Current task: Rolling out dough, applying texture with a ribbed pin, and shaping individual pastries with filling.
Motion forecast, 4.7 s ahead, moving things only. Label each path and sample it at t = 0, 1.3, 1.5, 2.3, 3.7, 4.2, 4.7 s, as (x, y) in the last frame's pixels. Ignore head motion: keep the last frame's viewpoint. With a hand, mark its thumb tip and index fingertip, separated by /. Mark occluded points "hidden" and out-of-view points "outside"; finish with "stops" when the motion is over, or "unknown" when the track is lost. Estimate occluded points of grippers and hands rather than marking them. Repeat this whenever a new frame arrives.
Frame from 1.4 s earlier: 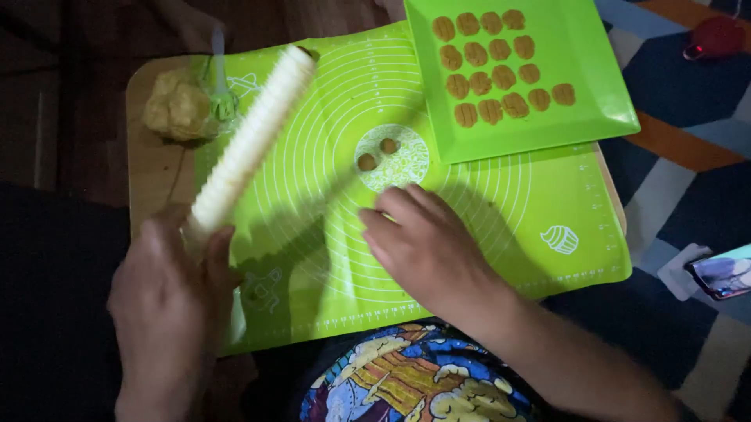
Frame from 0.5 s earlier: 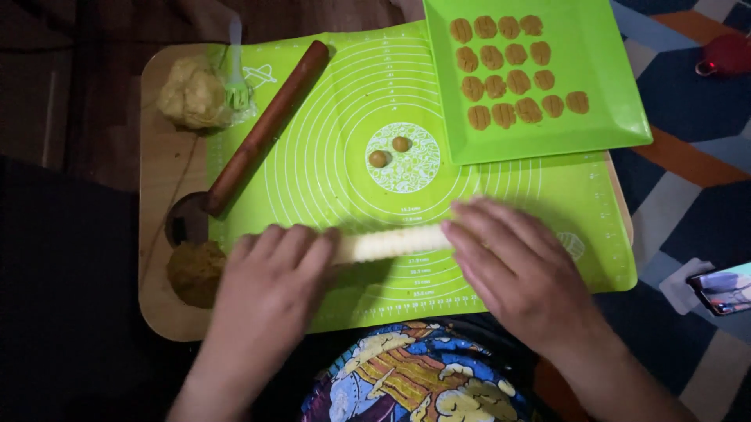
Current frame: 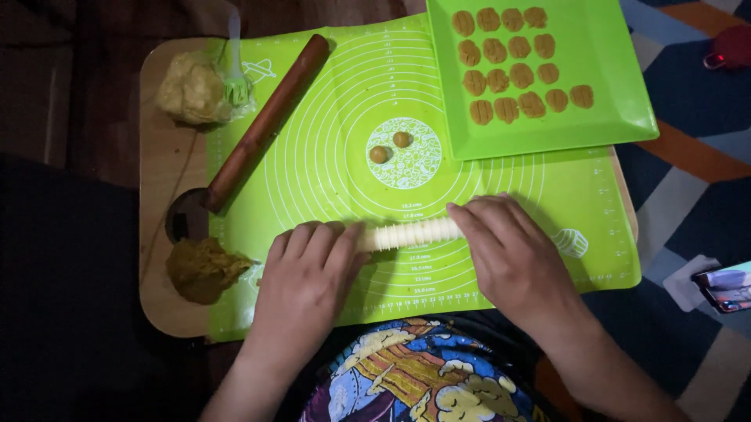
white ribbed rolling pin: (397, 237) (395, 228) (397, 249) (394, 241) (395, 233) (396, 248) (401, 275)
small brown dough piece: hidden (400, 238) (400, 238) hidden hidden hidden (426, 268)
left hand: (366, 259)/(358, 229) (393, 278)/(342, 208) (400, 334)/(348, 245) (401, 321)/(345, 231) (386, 284)/(347, 217) (356, 263)/(351, 254) (370, 284)/(375, 272)
right hand: (471, 229)/(452, 207) (440, 248)/(440, 189) (449, 290)/(447, 229) (434, 281)/(444, 214) (432, 272)/(438, 205) (440, 272)/(438, 229) (422, 301)/(407, 253)

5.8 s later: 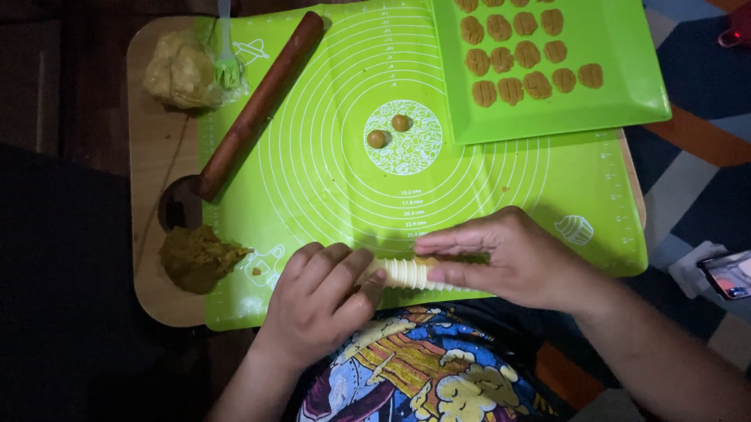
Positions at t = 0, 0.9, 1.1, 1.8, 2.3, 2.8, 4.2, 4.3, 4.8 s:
white ribbed rolling pin: (408, 273) (423, 282) (431, 286) (447, 301) (455, 307) (459, 315) (391, 266) stops
small brown dough piece: (427, 260) (430, 260) (429, 261) (436, 267) (437, 269) (437, 273) (588, 38) (583, 42) (583, 49)
left hand: (379, 284)/(376, 279) (383, 288)/(367, 299) (388, 290)/(369, 301) (390, 299)/(374, 318) (380, 316)/(379, 317) (380, 312)/(379, 318) (331, 275)/(332, 263) stops
right hand: (433, 279)/(416, 247) (431, 287)/(410, 259) (429, 275)/(410, 264) (434, 281)/(417, 270) (434, 285)/(415, 273) (434, 292)/(412, 275) (573, 52)/(583, 32) (574, 53)/(577, 34) (579, 51)/(582, 21)

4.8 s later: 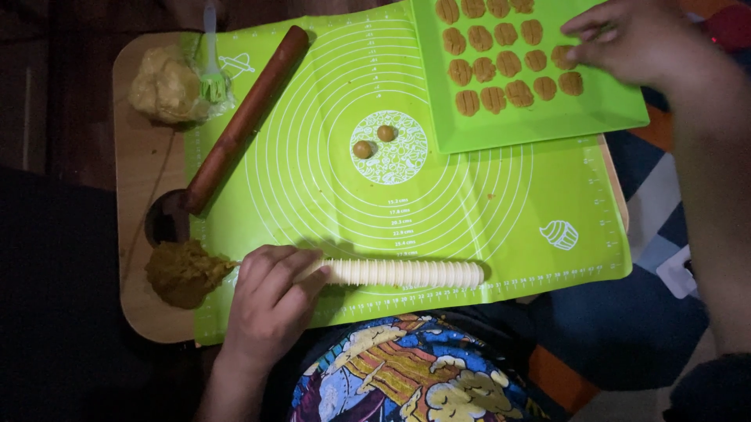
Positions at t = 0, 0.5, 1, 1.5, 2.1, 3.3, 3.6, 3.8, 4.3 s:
white ribbed rolling pin: (380, 272) (383, 268) (378, 267) (379, 265) (384, 261) (396, 259) (395, 258) (397, 254) (418, 261)
left hand: (320, 283)/(324, 273) (345, 279)/(337, 262) (354, 288)/(342, 261) (354, 286)/(342, 264) (355, 282)/(342, 263) (356, 282)/(341, 258) (356, 280)/(346, 253) (362, 278)/(355, 247) (343, 173)/(382, 143)
right hand: (562, 57)/(564, 29) (431, 291)/(439, 255) (433, 271)/(431, 246) (410, 273)/(414, 253) (404, 268)/(412, 262) (488, 207)/(500, 181) (491, 210)/(501, 197) (446, 276)/(441, 234) (470, 265)/(449, 242)

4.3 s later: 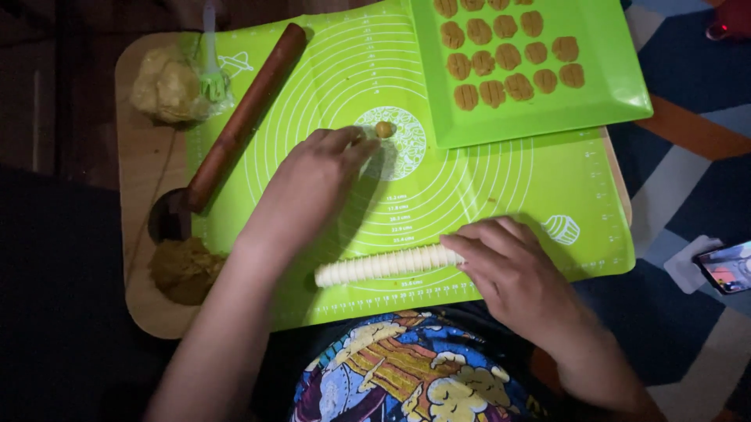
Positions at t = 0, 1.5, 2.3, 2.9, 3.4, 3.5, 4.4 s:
white ribbed rolling pin: (414, 260) (404, 246) (401, 232) (400, 246) (399, 241) (399, 248) (393, 219)
left hand: (338, 172)/(377, 142) (375, 296)/(352, 232) (384, 290)/(355, 223) (404, 334)/(355, 245) (408, 326)/(354, 233) (407, 354)/(359, 251) (395, 277)/(342, 195)
right hand: (467, 264)/(445, 241) (453, 246)/(440, 223) (452, 259)/(434, 200) (444, 285)/(438, 220) (434, 278)/(437, 208) (442, 295)/(439, 225) (414, 239)/(428, 165)

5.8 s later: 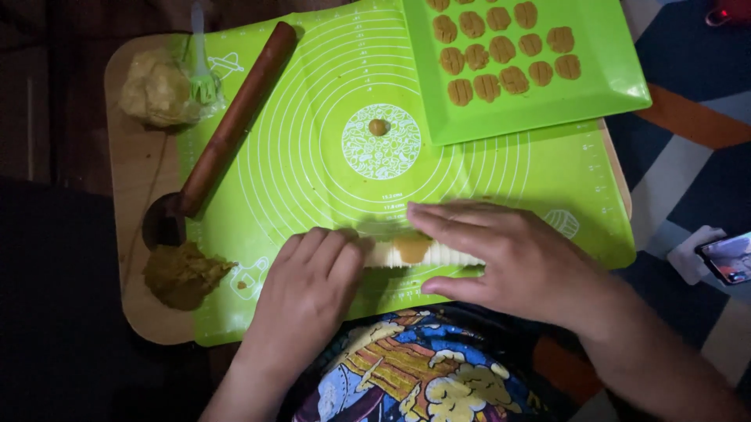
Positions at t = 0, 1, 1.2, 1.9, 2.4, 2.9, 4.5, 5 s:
white ribbed rolling pin: (394, 253) (395, 266) (394, 269) (391, 271) (397, 273) (432, 278) (407, 268) (409, 267)
left hand: (362, 265)/(360, 256) (369, 277)/(374, 256) (367, 283)/(373, 263) (360, 280)/(367, 262) (360, 281)/(369, 262) (362, 286)/(371, 267) (348, 277)/(346, 261) (348, 275)/(346, 260)
right hand: (429, 294)/(407, 217) (411, 285)/(397, 251) (413, 276)/(399, 251) (413, 285)/(392, 246) (415, 271)/(392, 245) (412, 269)/(396, 253) unknown

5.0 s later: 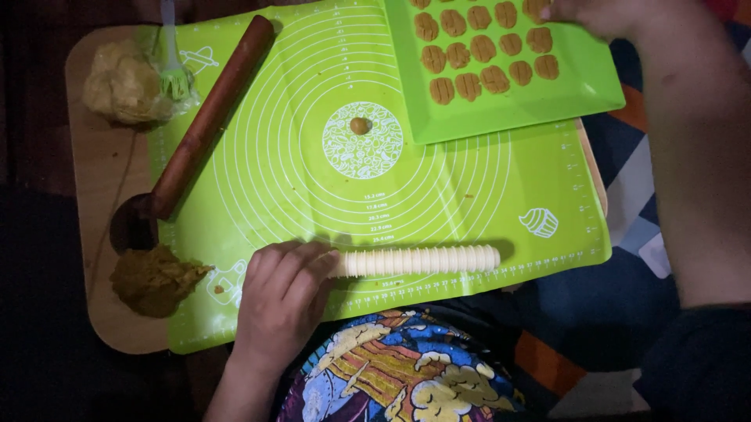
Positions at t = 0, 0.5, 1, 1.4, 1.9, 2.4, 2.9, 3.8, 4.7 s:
white ribbed rolling pin: (397, 261) (395, 258) (389, 247) (379, 262) (381, 291) (386, 267) (371, 274) (360, 275) (360, 218)
small brown dough piece: (359, 125) (359, 125) (359, 125) (357, 133) (363, 178) (368, 217) (368, 217) (368, 217) hidden
left hand: (334, 271)/(332, 256) (334, 270)/(333, 255) (354, 278)/(342, 239) (354, 147)/(373, 114) (368, 221)/(373, 212) (364, 294)/(350, 227) (315, 302)/(318, 272) (309, 298)/(312, 270) (337, 255)/(308, 192)

